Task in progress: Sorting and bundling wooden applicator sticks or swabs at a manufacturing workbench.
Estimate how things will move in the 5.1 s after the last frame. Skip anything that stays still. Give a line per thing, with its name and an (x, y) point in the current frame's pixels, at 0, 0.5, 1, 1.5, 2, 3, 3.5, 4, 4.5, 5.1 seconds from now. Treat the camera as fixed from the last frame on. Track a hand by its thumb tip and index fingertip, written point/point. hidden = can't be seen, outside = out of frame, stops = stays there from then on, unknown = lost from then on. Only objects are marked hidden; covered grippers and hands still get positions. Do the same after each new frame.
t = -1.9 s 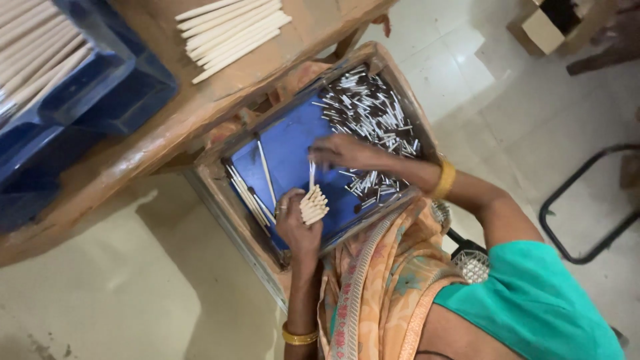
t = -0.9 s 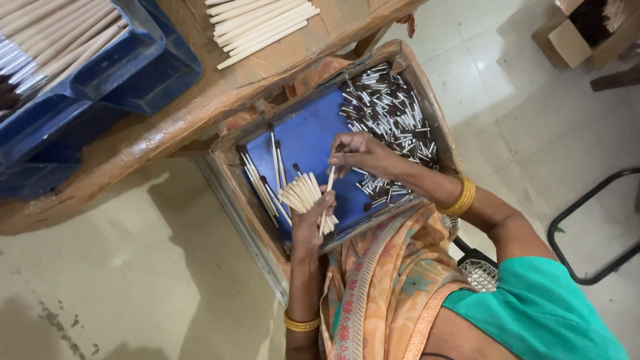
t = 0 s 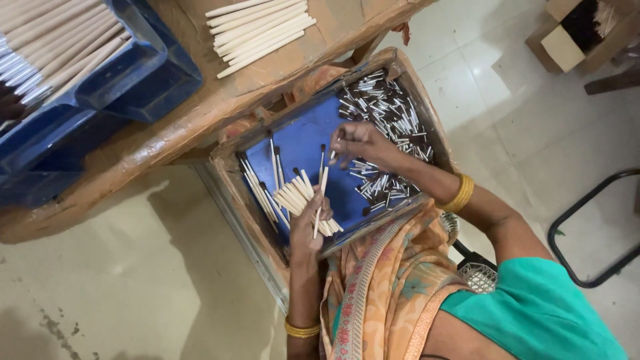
bundle of wooden handles: (303, 202) (329, 207) (297, 204) (302, 202) (295, 216) (310, 204) (299, 207) (318, 208) (292, 207) (302, 204)
small paintbrush: (321, 200) (331, 179) hidden hidden hidden hidden hidden hidden hidden hidden
small paintbrush: hidden hidden hidden hidden hidden hidden (318, 198) (327, 181) (317, 188) hidden
left hand: (319, 196)/(321, 188) (329, 207)/(324, 193) (316, 205)/(298, 188) (323, 197)/(325, 191) (311, 217)/(309, 209) (315, 207)/(314, 198) (315, 199)/(318, 186) (324, 207)/(320, 192) (311, 201)/(309, 198) (319, 198)/(318, 193)
right hand: (335, 144)/(333, 145) (334, 163)/(334, 166) (337, 112)/(345, 106) (336, 159)/(336, 161) (346, 112)/(344, 103) (329, 149)/(324, 127) (329, 151)/(326, 156) (324, 165)/(326, 169) (319, 135)/(324, 132) (331, 158)/(329, 160)

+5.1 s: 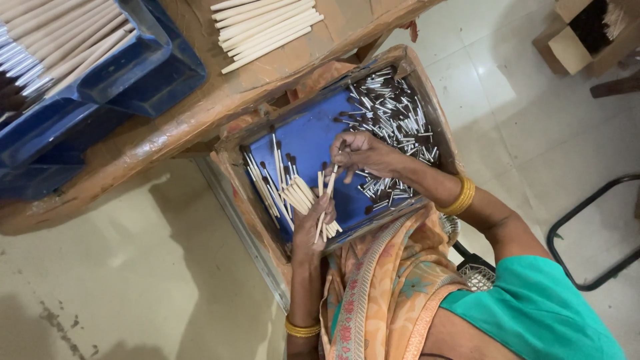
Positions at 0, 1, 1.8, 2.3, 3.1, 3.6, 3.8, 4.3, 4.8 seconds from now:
bundle of wooden handles: (307, 202) (301, 196) (306, 202) (304, 214) (307, 202) (308, 200) (303, 210) (311, 202) (302, 216)
left hand: (324, 197)/(322, 191) (320, 197)/(303, 183) (324, 197)/(327, 190) (316, 215)/(313, 205) (328, 195)/(326, 190) (321, 203)/(311, 190) (319, 201)/(311, 191) (327, 194)/(330, 187) (314, 214)/(310, 202)
right hand: (337, 156)/(335, 159) (341, 126)/(340, 125) (342, 158)/(343, 159) (346, 141)/(347, 134) (336, 159)/(336, 161) (351, 105)/(347, 97) (345, 107)/(350, 102) (341, 154)/(340, 157) (362, 112)/(358, 104)

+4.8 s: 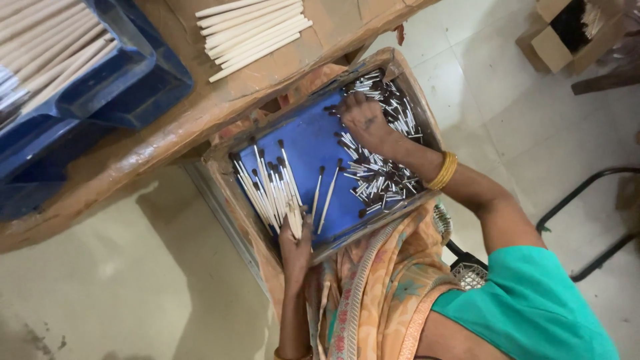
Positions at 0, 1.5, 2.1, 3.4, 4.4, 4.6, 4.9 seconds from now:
bundle of wooden handles: (295, 220) (303, 205) (292, 212) (287, 221) (295, 214) (284, 216) (299, 208)
left hand: (308, 218)/(303, 206) (310, 204)/(308, 201) (308, 203)/(309, 191) (297, 217)/(297, 206) (302, 219)/(300, 204) (300, 211)/(285, 197) (314, 199)/(318, 189)
right hand: (352, 114)/(348, 107) (329, 161)/(335, 164) (328, 141)/(328, 138) (330, 131)/(317, 104) (347, 121)/(339, 106) (342, 117)/(332, 112) (331, 147)/(328, 148)

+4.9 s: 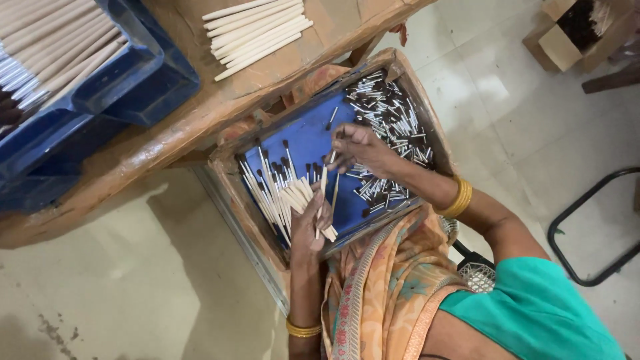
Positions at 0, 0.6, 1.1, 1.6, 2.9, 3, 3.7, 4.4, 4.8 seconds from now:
bundle of wooden handles: (305, 203) (304, 210) (291, 204) hidden hidden hidden hidden hidden hidden
bundle of wooden handles: (256, 33) (256, 33) (237, 46) (293, 177) (296, 206) (294, 205) (294, 195) (304, 201) (304, 204)
small paintbrush: hidden hidden hidden hidden hidden hidden hidden (333, 188) (317, 171)
left hand: (320, 195)/(324, 184) (313, 205)/(311, 193) (297, 190)/(299, 181) (291, 166)/(291, 160) (307, 217)/(295, 205) (312, 213)/(305, 205) (309, 206)/(300, 194) (327, 198)/(328, 193) (316, 202)/(308, 198)
right hand: (336, 143)/(333, 144) (322, 139)/(323, 129) (264, 40)/(240, 7) (322, 187)/(302, 161) (340, 116)/(333, 106) (343, 115)/(331, 102) (370, 133)/(353, 119) (343, 155)/(341, 159) (322, 153)/(319, 151)

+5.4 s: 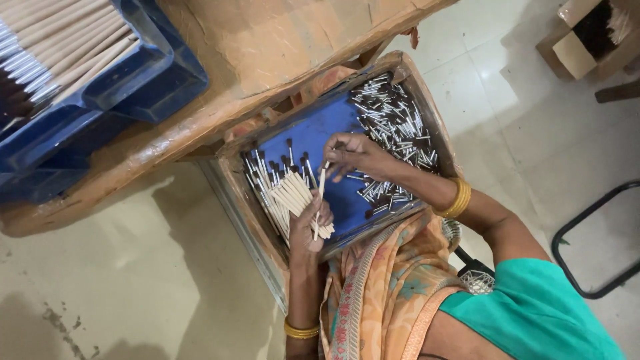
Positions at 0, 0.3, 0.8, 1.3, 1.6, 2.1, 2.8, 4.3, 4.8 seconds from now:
bundle of wooden handles: (299, 201) (317, 203) (296, 203) (312, 192) (329, 197) (301, 204) (307, 200) (311, 195) (341, 196)
small paintbrush: (320, 195) (332, 182) (333, 193) hidden hidden hidden hidden hidden hidden
small paintbrush: hidden hidden hidden (334, 189) (343, 175) (330, 174) hidden hidden hidden
left hand: (316, 200)/(319, 193) (328, 201)/(323, 196) (317, 203)/(313, 197) (332, 191)/(335, 182) (340, 196)/(335, 189) (321, 206)/(310, 203) (325, 194)/(329, 187) (328, 192)/(331, 180) (341, 198)/(335, 185)
right hand: (331, 153)/(326, 158) (333, 165)/(334, 171) (357, 110)/(350, 103) (350, 144)/(347, 147) (347, 157)/(347, 160) (348, 128)/(349, 116) (341, 154)/(339, 157) (343, 140)/(341, 146) (344, 156)/(344, 159)

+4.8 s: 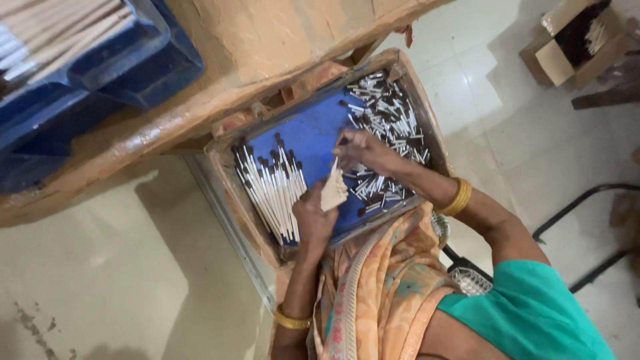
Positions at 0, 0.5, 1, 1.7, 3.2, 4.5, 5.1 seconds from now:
bundle of wooden handles: (333, 191) (290, 207) (299, 193) (296, 204) (295, 200) (298, 199) (299, 212)
small paintbrush: (334, 168) (317, 174) (317, 174) hidden hidden hidden hidden
left hand: (333, 193)/(327, 180) (307, 206)/(307, 202) (317, 189)/(319, 179) (310, 207)/(309, 200) (317, 194)/(317, 186) (319, 193)/(319, 183) (309, 213)/(307, 201)
right hand: (337, 151)/(336, 154) (356, 110)/(351, 103) (335, 139)/(333, 141) (342, 119)/(330, 101) (330, 140)/(328, 142) (336, 146)/(333, 148) (349, 118)/(348, 107)

